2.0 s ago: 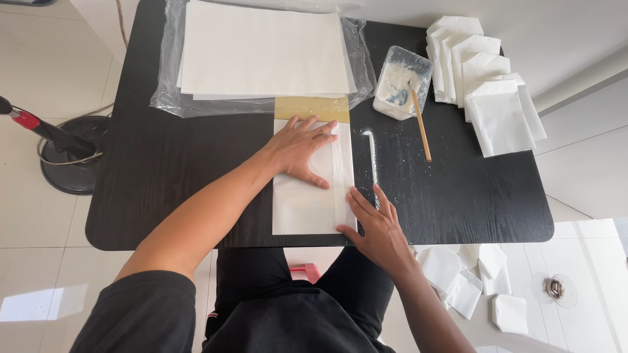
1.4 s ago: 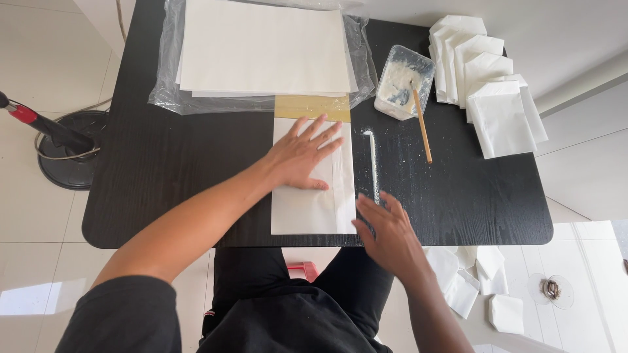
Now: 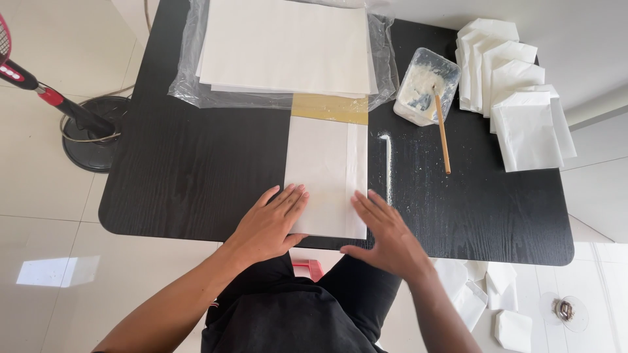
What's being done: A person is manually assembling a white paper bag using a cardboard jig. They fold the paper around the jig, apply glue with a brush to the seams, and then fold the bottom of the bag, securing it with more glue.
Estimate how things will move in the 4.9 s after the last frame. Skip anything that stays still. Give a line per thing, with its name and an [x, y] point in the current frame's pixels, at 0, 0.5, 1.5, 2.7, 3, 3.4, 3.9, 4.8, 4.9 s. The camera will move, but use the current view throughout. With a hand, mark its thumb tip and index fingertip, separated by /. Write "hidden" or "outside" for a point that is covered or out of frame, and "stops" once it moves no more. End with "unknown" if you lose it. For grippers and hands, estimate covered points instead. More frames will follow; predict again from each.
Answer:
left hand: [305, 236]/[308, 198] [306, 232]/[308, 195] [327, 251]/[309, 199] [315, 234]/[308, 196] [318, 236]/[309, 197] [325, 246]/[310, 198] [301, 202]/[303, 188] [305, 199]/[327, 197] [305, 199]/[328, 198]
right hand: [341, 251]/[351, 200] [344, 229]/[347, 198] [345, 180]/[347, 154] [329, 255]/[346, 200] [346, 229]/[350, 198] [351, 222]/[347, 193] [329, 211]/[347, 189] stops

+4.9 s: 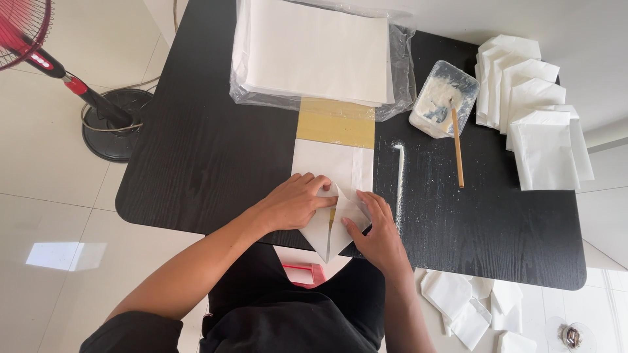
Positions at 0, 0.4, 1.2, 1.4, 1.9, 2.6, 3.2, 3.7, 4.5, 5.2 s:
white paper bag: [335, 194] [335, 194] [332, 194] [330, 193] [333, 178] [328, 194] stops
left hand: [315, 203]/[338, 204] [315, 202]/[335, 199] [320, 207]/[330, 181] [319, 211]/[328, 188] [329, 229]/[327, 181] [312, 257]/[322, 214] [305, 244]/[311, 240] [305, 243]/[312, 233] [321, 218]/[304, 189] [308, 205]/[309, 205]
right hand: [341, 220]/[359, 193] [342, 219]/[357, 193] [337, 207]/[335, 187] [337, 202]/[333, 180] [346, 188]/[340, 167] [327, 262]/[333, 220] [334, 248]/[331, 242] [336, 246]/[337, 242] [326, 224]/[351, 195] [344, 211]/[342, 204]

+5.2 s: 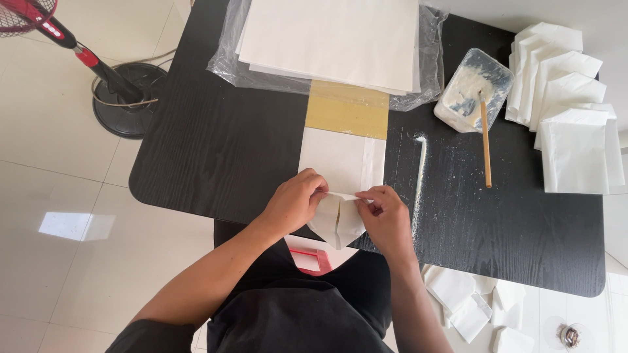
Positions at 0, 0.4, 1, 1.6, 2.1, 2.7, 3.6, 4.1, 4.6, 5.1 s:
white paper bag: [341, 185] [341, 185] [340, 185] [340, 183] [341, 179] [352, 148] [355, 150] [359, 142] stops
yellow cardboard jig: [347, 110] [347, 110] [347, 110] [347, 110] [347, 110] [355, 93] stops
wooden glue brush: [486, 140] [486, 140] [486, 140] [486, 140] [486, 140] [491, 134] [556, 87] [584, 94] [492, 83] [447, 103]
left hand: [322, 195]/[323, 195] [325, 195]/[327, 198] [321, 212]/[331, 214] [315, 220]/[334, 219] [329, 223]/[334, 194] [345, 185]/[352, 179] [344, 158]/[337, 161] [346, 144]/[341, 150] [342, 144]/[339, 148] [337, 146]/[335, 149]
right hand: [359, 203]/[358, 196] [356, 203]/[350, 194] [354, 220]/[346, 214] [340, 237]/[351, 200] [337, 207]/[359, 190] [455, 183]/[472, 177] [529, 86]/[522, 91] [581, 94]/[561, 95] [453, 105]/[449, 105] [410, 113]/[411, 118]

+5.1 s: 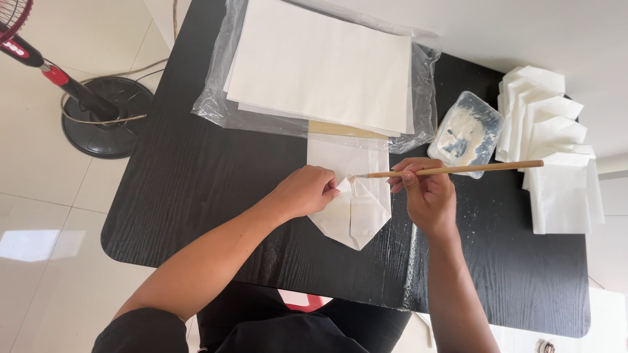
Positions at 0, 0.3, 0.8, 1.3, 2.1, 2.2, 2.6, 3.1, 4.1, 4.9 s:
wooden glue brush: [448, 170] [459, 175] [447, 174] [439, 178] [446, 181] [462, 181] [433, 176] [454, 171] [421, 171] [421, 170]
left hand: [331, 193]/[328, 195] [328, 190]/[325, 193] [330, 191]/[321, 194] [330, 191]/[321, 194] [329, 193]/[326, 191] [330, 193]/[330, 189] [327, 198]/[320, 205] [327, 205]/[322, 203] [324, 214]/[324, 199] [325, 222]/[321, 205]
right hand: [408, 170]/[409, 173] [422, 175]/[418, 179] [412, 167]/[410, 171] [406, 173]/[405, 177] [412, 178]/[406, 177] [420, 180]/[416, 179] [396, 177]/[396, 178] [414, 173]/[408, 173] [387, 178]/[387, 178] [389, 171]/[386, 172]

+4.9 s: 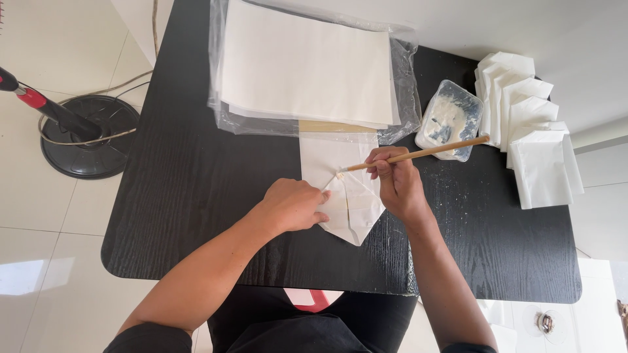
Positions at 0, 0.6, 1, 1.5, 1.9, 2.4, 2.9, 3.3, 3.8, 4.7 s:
wooden glue brush: [413, 155] [420, 152] [411, 157] [416, 163] [424, 156] [419, 162] [431, 165] [431, 153] [427, 157] [454, 148]
right hand: [381, 160]/[379, 161] [388, 156]/[387, 159] [382, 163]/[380, 166] [384, 165]/[385, 168] [394, 162]/[393, 165] [389, 165]/[388, 169] [400, 165]/[397, 167] [399, 158]/[398, 161] [398, 161]/[394, 163] [419, 161]/[411, 156]

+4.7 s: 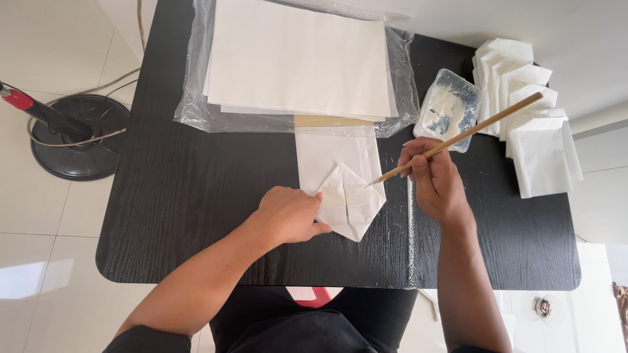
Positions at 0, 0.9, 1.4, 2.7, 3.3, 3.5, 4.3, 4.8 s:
wooden glue brush: [454, 140] [427, 141] [442, 142] [439, 148] [437, 146] [406, 143] [400, 144] [412, 141]
left hand: [325, 225]/[317, 197] [326, 225]/[317, 197] [325, 224]/[317, 197] [325, 225]/[317, 196] [325, 227]/[317, 198] [326, 227]/[318, 198] [324, 230]/[318, 201] [330, 237]/[328, 208]
right hand: [419, 155]/[410, 150] [398, 155]/[392, 157] [403, 151]/[394, 151] [401, 156]/[390, 157] [401, 157]/[390, 159] [380, 160]/[371, 164] [368, 155]/[362, 158] [379, 155]/[369, 155]

